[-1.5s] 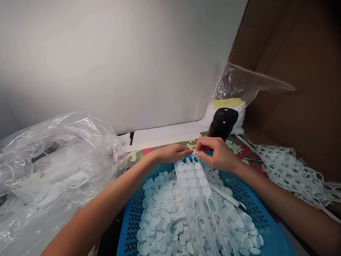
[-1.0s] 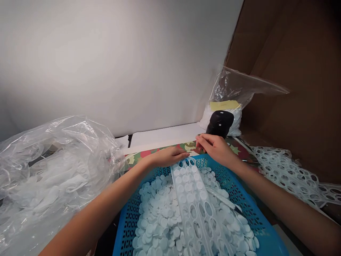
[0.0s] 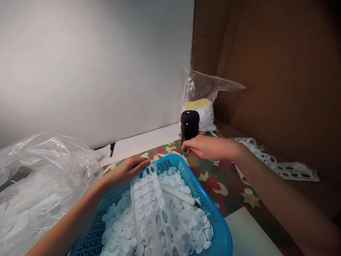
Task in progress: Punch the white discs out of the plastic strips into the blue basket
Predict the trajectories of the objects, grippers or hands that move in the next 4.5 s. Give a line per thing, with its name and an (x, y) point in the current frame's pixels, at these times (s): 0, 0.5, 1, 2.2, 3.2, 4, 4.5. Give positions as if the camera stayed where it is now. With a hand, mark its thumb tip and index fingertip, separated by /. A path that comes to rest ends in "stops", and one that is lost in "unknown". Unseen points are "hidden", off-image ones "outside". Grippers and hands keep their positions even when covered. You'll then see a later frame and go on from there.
white perforated plastic strip with discs: (153, 215) (149, 218) (153, 226) (164, 241) (172, 239) (170, 236) (169, 236)
left hand: (149, 163)/(141, 171) (149, 167)/(141, 175) (155, 171)/(146, 180) (148, 175)/(149, 182) (148, 175)/(154, 178) (150, 173)/(151, 180) (150, 172)/(152, 178)
right hand: (194, 150)/(185, 154) (184, 154)/(176, 158) (164, 172)/(158, 172) (139, 189)/(141, 187) (135, 192)/(142, 191) (140, 177)/(144, 178) (138, 181)/(140, 183)

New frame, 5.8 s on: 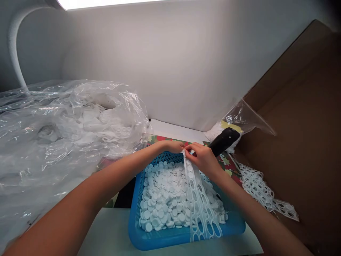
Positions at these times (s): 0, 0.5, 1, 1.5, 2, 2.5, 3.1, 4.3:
right hand: (187, 151)/(186, 153) (192, 146)/(190, 146) (186, 165)/(185, 165) (185, 161)/(186, 164) (193, 145)/(193, 147) (192, 149)/(185, 149) (196, 150)/(200, 151) (199, 144)/(200, 143)

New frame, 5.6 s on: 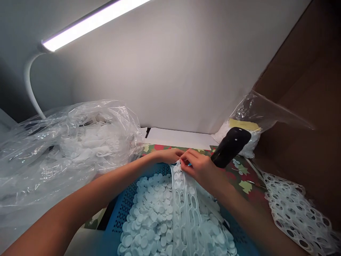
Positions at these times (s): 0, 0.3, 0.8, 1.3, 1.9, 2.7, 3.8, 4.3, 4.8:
left hand: (183, 163)/(185, 166) (186, 163)/(188, 166) (183, 164)/(187, 167) (185, 162)/(189, 165) (186, 160)/(188, 165) (187, 159)/(189, 164) (187, 159)/(186, 163) (191, 160)/(185, 164) (190, 160)/(186, 164)
right hand: (185, 161)/(183, 164) (188, 160)/(188, 161) (186, 170)/(179, 167) (188, 171)/(188, 172) (188, 165)/(188, 168) (189, 162)/(189, 164) (190, 160)/(190, 163) (195, 156)/(195, 159) (195, 171)/(192, 169)

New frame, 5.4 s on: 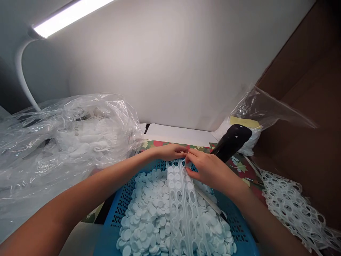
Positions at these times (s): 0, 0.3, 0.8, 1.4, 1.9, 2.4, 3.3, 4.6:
white perforated plastic strip with discs: (184, 206) (185, 206) (189, 202) (186, 206) (187, 204) (186, 207) (187, 208) (189, 206)
right hand: (190, 166)/(190, 165) (193, 161)/(192, 163) (194, 152)/(194, 154) (195, 164)/(193, 165) (195, 154)/(192, 156) (201, 157)/(200, 159) (190, 174)/(189, 174) (194, 164)/(193, 167)

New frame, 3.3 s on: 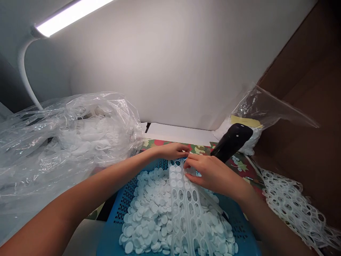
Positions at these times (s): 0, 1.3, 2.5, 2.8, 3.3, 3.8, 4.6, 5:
right hand: (191, 172)/(189, 173) (194, 162)/(193, 165) (183, 170)/(185, 174) (182, 170)/(186, 175) (183, 170)/(183, 170) (189, 158)/(187, 159) (184, 169)/(181, 166) (178, 170)/(178, 168)

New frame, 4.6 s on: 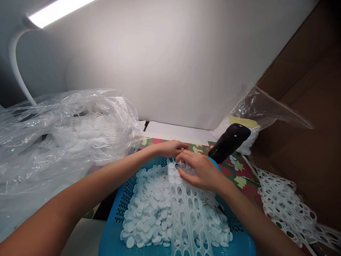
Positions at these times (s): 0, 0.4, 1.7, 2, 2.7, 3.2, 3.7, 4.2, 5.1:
left hand: (185, 155)/(183, 157) (185, 154)/(182, 156) (187, 153)/(188, 157) (186, 153)/(188, 157) (187, 153)/(187, 158) (192, 154)/(185, 157) stops
right hand: (182, 169)/(179, 165) (176, 169)/(176, 167) (186, 154)/(183, 158) (186, 152)/(183, 155) (187, 157)/(186, 159) (201, 170)/(196, 172) (197, 174)/(190, 169) (192, 171)/(188, 173) (197, 174)/(199, 176)

